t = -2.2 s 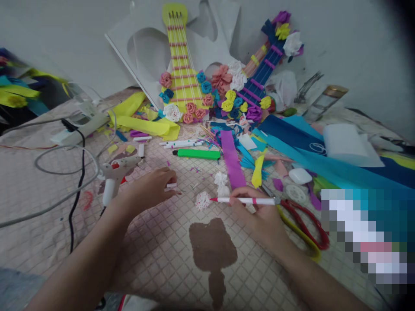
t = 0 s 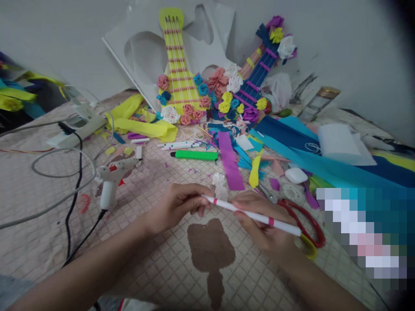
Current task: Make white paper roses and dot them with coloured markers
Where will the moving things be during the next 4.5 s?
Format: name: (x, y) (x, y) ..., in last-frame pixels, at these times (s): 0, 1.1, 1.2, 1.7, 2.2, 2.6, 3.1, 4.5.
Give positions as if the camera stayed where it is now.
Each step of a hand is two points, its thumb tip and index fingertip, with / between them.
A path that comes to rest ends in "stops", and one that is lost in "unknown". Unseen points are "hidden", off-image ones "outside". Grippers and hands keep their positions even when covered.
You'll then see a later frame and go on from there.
pink marker with white barrel: (255, 216) (251, 191) (250, 193) (251, 205) (274, 189) (273, 191) (280, 184) (275, 206)
small white marker cap: (207, 199) (225, 216) (218, 211) (214, 211) (187, 173) (179, 177) (180, 181) hidden
white paper rose with pink dots: (204, 207) (204, 207) (204, 207) (204, 207) (204, 207) (204, 207) (204, 207) (213, 200)
left hand: (210, 200)/(213, 205) (197, 182)/(203, 176) (215, 207)/(222, 200) (219, 217)/(218, 221) (189, 173)/(187, 182) (184, 180)/(185, 179) (182, 182)/(183, 183) (216, 216)/(216, 190)
right hand: (237, 215)/(233, 207) (247, 187)/(244, 191) (241, 193)/(240, 194) (229, 208)/(222, 210) (258, 183)/(253, 183) (253, 187)/(248, 187) (261, 177)/(257, 178) (267, 194)/(249, 184)

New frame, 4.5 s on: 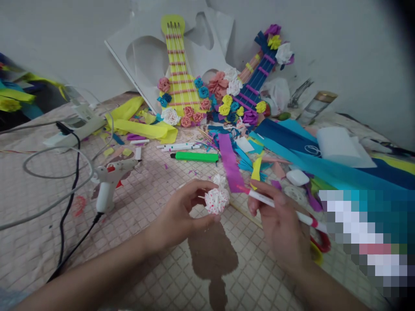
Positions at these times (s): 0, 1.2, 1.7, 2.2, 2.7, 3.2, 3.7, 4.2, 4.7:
pink marker with white barrel: (280, 207) (273, 217) (273, 217) (280, 218) (280, 217) (270, 221) (274, 220) (268, 219) (275, 223)
left hand: (219, 219)/(218, 191) (218, 214)/(218, 189) (216, 212)/(216, 188) (216, 211)/(217, 187) (215, 211)/(220, 189) (217, 215)/(221, 192) stops
right hand: (272, 195)/(252, 184) (250, 205)/(245, 203) (251, 205)/(246, 202) (257, 204)/(250, 202) (256, 203)/(249, 200) (248, 210)/(242, 207) (250, 207)/(244, 203) (249, 209)/(243, 206) (252, 210)/(245, 208)

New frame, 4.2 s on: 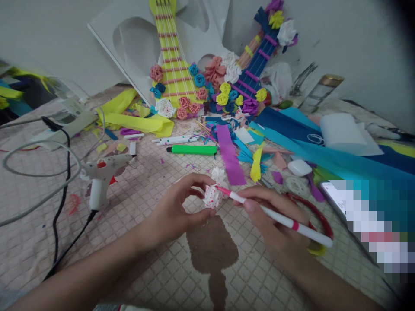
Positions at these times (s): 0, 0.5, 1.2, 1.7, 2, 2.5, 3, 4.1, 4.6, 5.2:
pink marker with white barrel: (270, 213) (277, 216) (279, 222) (272, 221) (270, 221) (288, 224) (278, 221) (287, 224) (277, 220) (279, 220)
white paper rose with pink dots: (213, 197) (214, 195) (214, 193) (214, 193) (214, 193) (214, 190) (213, 189) stops
left hand: (214, 211)/(215, 188) (215, 210)/(217, 188) (217, 210)/(217, 186) (218, 208)/(216, 186) (217, 208)/(216, 185) (217, 205)/(214, 184) (217, 204)/(214, 184) (216, 202)/(213, 181) (212, 198)/(211, 177) (216, 206)/(213, 178)
right hand: (249, 203)/(243, 200) (252, 204)/(245, 201) (250, 211)/(243, 208) (249, 210)/(241, 207) (248, 211)/(241, 209) (257, 209)/(249, 211) (253, 209)/(246, 209) (255, 208)/(248, 207) (251, 209)/(245, 206) (251, 207)/(244, 206)

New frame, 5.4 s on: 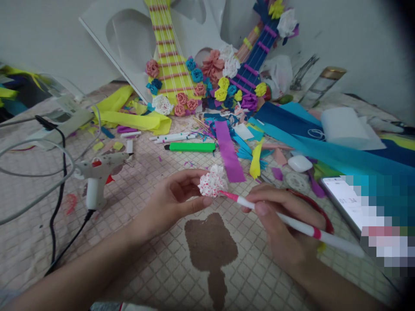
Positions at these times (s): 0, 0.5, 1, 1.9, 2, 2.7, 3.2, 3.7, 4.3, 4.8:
pink marker with white barrel: (286, 219) (285, 223) (291, 231) (294, 230) (294, 230) (293, 234) (285, 228) (281, 224) (277, 222) (288, 227)
left hand: (213, 202)/(212, 177) (215, 206)/(212, 181) (214, 213)/(205, 188) (207, 195)/(206, 182) (208, 196)/(206, 182) (211, 197)/(205, 180) (212, 199)/(205, 180) (211, 200)/(207, 180) (213, 203)/(213, 183) (213, 202)/(213, 182)
right hand: (255, 205)/(247, 202) (252, 209)/(244, 205) (258, 219)/(250, 217) unknown

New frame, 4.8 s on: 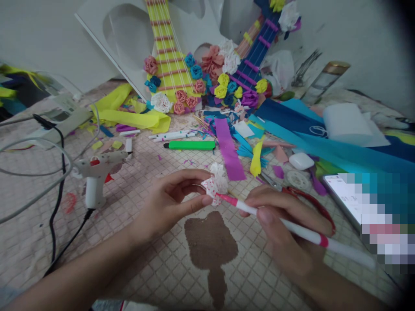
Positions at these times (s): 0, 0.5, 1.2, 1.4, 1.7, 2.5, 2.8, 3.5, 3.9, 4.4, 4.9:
pink marker with white barrel: (289, 225) (286, 224) (294, 220) (284, 217) (286, 217) (280, 218) (281, 218) (293, 218) (284, 215) (292, 226) (283, 221)
white paper rose with pink dots: (211, 189) (212, 190) (214, 191) (214, 191) (214, 192) (215, 194) (216, 196) stops
left hand: (212, 201)/(212, 180) (213, 201)/(213, 181) (213, 200)/(214, 181) (213, 200)/(214, 181) (212, 200)/(215, 179) (213, 204)/(217, 180) (213, 206)/(218, 182) (215, 209)/(217, 184) (216, 208)/(217, 184) (215, 209)/(217, 185) (214, 207)/(215, 190)
right hand: (255, 211)/(246, 206) (253, 211)/(244, 206) (261, 203)/(251, 200) (256, 203)/(248, 200) (259, 202)/(250, 199) (252, 206)/(245, 203) (253, 204)/(246, 201) (259, 201)/(250, 198) (256, 200)/(248, 198) (254, 208)/(246, 205) (251, 208)/(243, 205)

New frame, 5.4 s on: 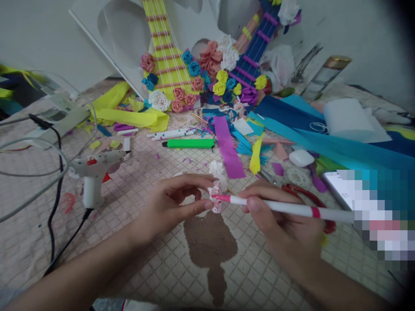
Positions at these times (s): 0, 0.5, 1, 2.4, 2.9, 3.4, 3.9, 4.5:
pink marker with white barrel: (283, 207) (291, 206) (288, 207) (292, 211) (300, 196) (300, 176) (256, 187) (268, 185)
small white marker cap: hidden hidden hidden (177, 176) (177, 176) (177, 176) (177, 176) (201, 181)
white paper rose with pink dots: (216, 197) (216, 199) (216, 199) (217, 201) (216, 197) (214, 208) (213, 212) (213, 212)
left hand: (213, 206)/(217, 188) (212, 207)/(216, 189) (213, 208)/(217, 188) (213, 207)/(219, 192) (214, 205)/(219, 184) (206, 218)/(220, 193) (204, 208)/(217, 196) (199, 184)/(200, 181)
right hand: (248, 199)/(242, 202) (256, 196)/(248, 197) (252, 198)/(243, 198) (257, 202)/(247, 203) (268, 187)/(260, 186) (276, 168)/(270, 175) (235, 187)/(231, 196) (248, 181)/(249, 179)

